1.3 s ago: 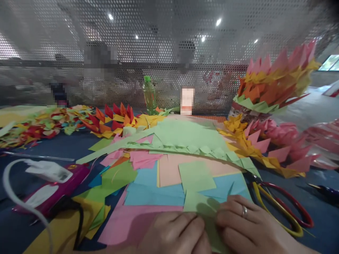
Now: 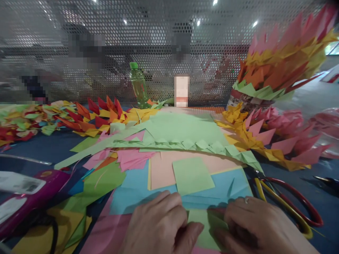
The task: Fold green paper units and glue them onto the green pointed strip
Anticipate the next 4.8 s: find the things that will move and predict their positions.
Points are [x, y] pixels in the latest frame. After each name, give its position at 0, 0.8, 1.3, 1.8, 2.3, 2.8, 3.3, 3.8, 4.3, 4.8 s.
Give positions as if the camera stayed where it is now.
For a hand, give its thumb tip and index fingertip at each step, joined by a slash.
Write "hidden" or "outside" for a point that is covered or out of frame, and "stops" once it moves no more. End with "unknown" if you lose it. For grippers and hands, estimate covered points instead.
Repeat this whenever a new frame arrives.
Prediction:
light green folding paper: [204, 227] [204, 227] [205, 226] [208, 225] [203, 224] [205, 232] [205, 234] [207, 211] [206, 208] [208, 221]
left hand: [189, 220]/[178, 238] [185, 214]/[180, 234] [187, 216]/[182, 225] [188, 222]/[199, 218] [184, 228]/[195, 216] [180, 224]/[194, 223] [197, 236]/[205, 211] [188, 225]/[184, 195] [200, 222]/[201, 227] [206, 231]/[190, 179]
right hand: [220, 224]/[235, 239] [222, 218]/[231, 233] [220, 216]/[236, 234] [217, 218]/[221, 218] [223, 226]/[212, 213] [224, 226]/[209, 216] [219, 227]/[224, 238] [237, 219]/[239, 230] [228, 226]/[226, 222] [216, 213]/[222, 225]

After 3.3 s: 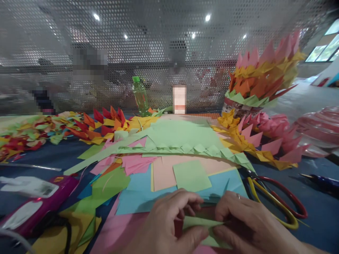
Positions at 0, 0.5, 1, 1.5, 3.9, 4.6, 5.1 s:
light green folding paper: [204, 229] [205, 207] [204, 204] [206, 215] [204, 214] [209, 222] [212, 196]
left hand: [197, 231]/[204, 207] [188, 218]/[184, 192] [199, 215]/[199, 221] [204, 222]/[189, 179] [210, 231]/[197, 245] [207, 232]/[197, 251] [199, 194]/[183, 208]
right hand: [216, 222]/[221, 231] [230, 211]/[232, 221] [223, 218]/[221, 214] [213, 209]/[219, 220] unknown

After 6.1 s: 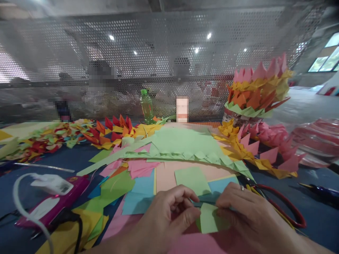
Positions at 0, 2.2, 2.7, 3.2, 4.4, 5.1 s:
light green folding paper: [211, 217] [208, 210] [203, 213] [199, 209] [199, 204] [200, 206]
left hand: [199, 210]/[198, 207] [203, 243]/[209, 244] [208, 246]/[205, 244] [205, 248]/[203, 247] [212, 250]/[199, 245] outside/[203, 246]
right hand: [218, 205]/[220, 216] [230, 237]/[216, 237] [215, 232]/[215, 237] [211, 218]/[221, 229] [212, 214]/[220, 225] [225, 219]/[215, 213]

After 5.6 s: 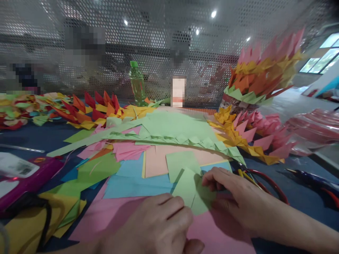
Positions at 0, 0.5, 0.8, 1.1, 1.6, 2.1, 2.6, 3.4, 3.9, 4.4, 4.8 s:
light green folding paper: [194, 191] [196, 192] [201, 195] [201, 197] [196, 192] [194, 187] [192, 187] [192, 186] [192, 183] [192, 186] [194, 188]
left hand: [203, 234]/[187, 236] [198, 231]/[197, 223] [195, 225]/[194, 225] [194, 215]/[197, 216] [193, 214]/[196, 211] [188, 224]/[196, 222] [185, 219]/[190, 229] [190, 225]/[194, 219] [193, 215]/[191, 221] [192, 214]/[193, 225] [188, 211]/[194, 224]
right hand: [223, 198]/[206, 189] [225, 195]/[201, 179] [233, 203]/[200, 184] [219, 195]/[210, 209] [208, 209]/[208, 216] [200, 204]/[211, 208] [201, 203]/[207, 209] [200, 200]/[210, 206] [202, 198]/[210, 205] [200, 200]/[209, 194] [216, 193]/[211, 187]

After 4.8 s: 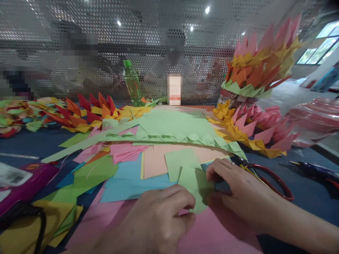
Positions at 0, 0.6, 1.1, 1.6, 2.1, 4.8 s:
light green folding paper: [194, 186] [196, 187] [198, 187] [203, 188] [207, 191] [199, 186]
left hand: [189, 212]/[196, 224] [189, 213]/[199, 222] [191, 217]/[199, 222] [191, 212]/[197, 211] [195, 221]/[198, 215] unknown
right hand: [218, 190]/[212, 184] [202, 202]/[200, 184] [215, 175]/[200, 168] [220, 185]/[202, 187] [219, 190]/[214, 201] [207, 189]/[220, 198]

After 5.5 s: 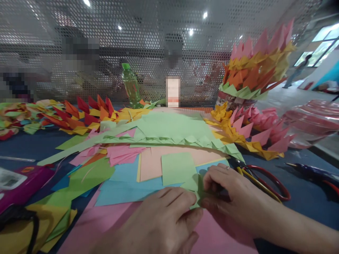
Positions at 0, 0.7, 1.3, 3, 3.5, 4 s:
light green folding paper: [195, 189] [202, 191] [206, 190] [189, 203] stops
left hand: [191, 225]/[196, 222] [201, 234]/[199, 221] [194, 228]/[195, 215] [186, 229]/[197, 232] unknown
right hand: [208, 195]/[212, 196] [219, 178]/[201, 170] [215, 185]/[208, 194] [200, 204]/[209, 215] [199, 202]/[206, 214] [202, 202]/[207, 214]

